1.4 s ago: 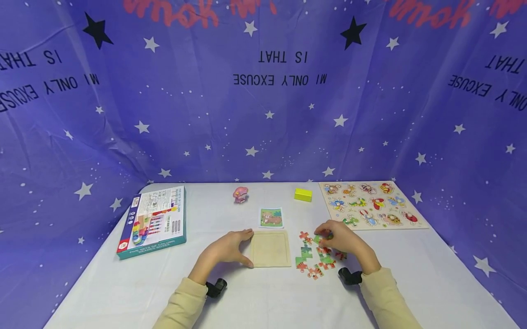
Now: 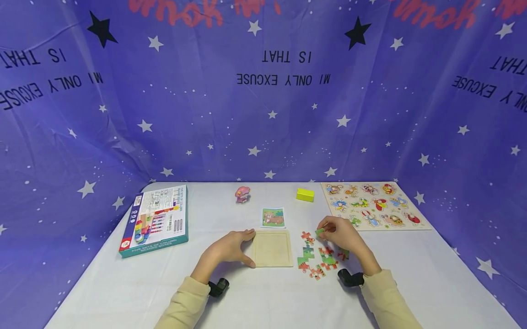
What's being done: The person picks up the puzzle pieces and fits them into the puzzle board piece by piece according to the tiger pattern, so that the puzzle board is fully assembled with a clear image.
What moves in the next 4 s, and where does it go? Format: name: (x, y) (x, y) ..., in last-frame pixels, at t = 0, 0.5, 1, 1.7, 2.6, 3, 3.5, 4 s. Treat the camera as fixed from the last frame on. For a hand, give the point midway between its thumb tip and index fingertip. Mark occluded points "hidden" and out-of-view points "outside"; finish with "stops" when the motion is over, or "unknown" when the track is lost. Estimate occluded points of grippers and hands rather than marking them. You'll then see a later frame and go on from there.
green and orange corner puzzle piece: (321, 235) (307, 234) (286, 236) (267, 237) (261, 239) stops
right hand: (319, 235) (304, 235) (282, 236) (263, 237) (258, 238) stops

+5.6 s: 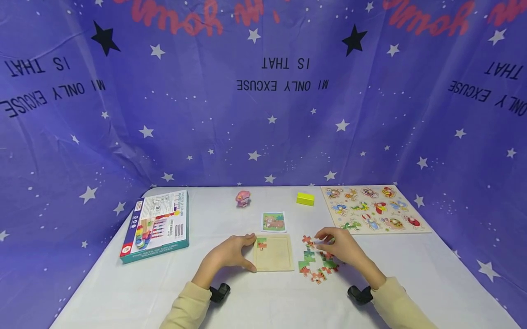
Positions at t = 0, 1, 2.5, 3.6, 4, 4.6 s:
green and orange edge puzzle piece: hidden (336, 242) (338, 242) (309, 239) (294, 238) (278, 242)
right hand: (316, 244) (337, 242) (339, 243) (311, 237) (295, 236) (279, 240)

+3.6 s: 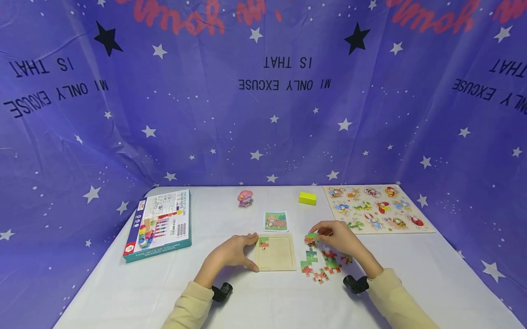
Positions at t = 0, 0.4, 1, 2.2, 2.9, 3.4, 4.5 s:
green and orange edge puzzle piece: (311, 239) (297, 238) (281, 241) (272, 241) stops
right hand: (313, 237) (297, 236) (281, 240) (272, 240) (270, 241) stops

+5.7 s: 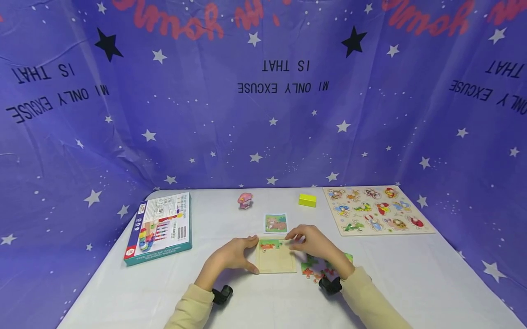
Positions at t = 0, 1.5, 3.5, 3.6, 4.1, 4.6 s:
green and blue corner puzzle piece: (311, 260) (311, 260) (306, 250) (304, 249) (292, 249) (284, 243)
right hand: (286, 246) (310, 259) (305, 251) (303, 250) (290, 249) (285, 242)

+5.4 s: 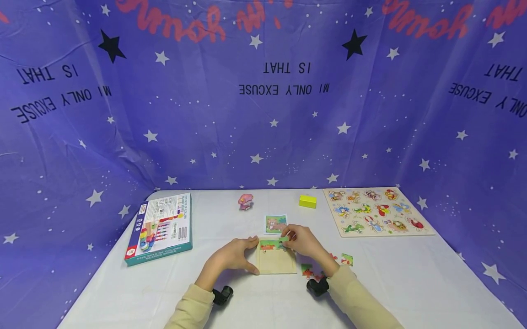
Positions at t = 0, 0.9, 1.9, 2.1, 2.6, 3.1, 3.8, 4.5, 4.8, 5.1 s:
right hand: (282, 243) (281, 245) (282, 250) (282, 249) (283, 248) (294, 249) (311, 264) (320, 282) stops

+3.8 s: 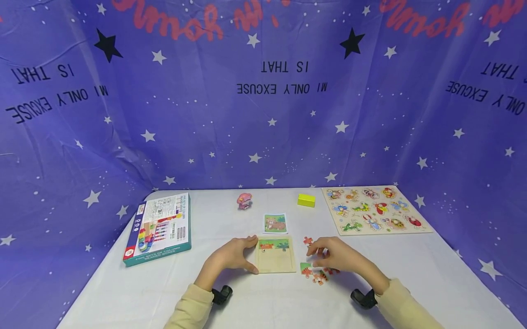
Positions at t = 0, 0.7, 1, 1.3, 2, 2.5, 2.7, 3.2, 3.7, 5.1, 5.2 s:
orange and white tiger puzzle piece: (319, 278) (319, 278) (319, 278) (320, 277) (321, 278) (317, 273) (314, 270) (307, 265) (296, 261) (267, 250) (265, 250)
right hand: (310, 263) (319, 281) (320, 280) (319, 280) (320, 280) (316, 276) (312, 273) (305, 270) (290, 264) (262, 253) (261, 253)

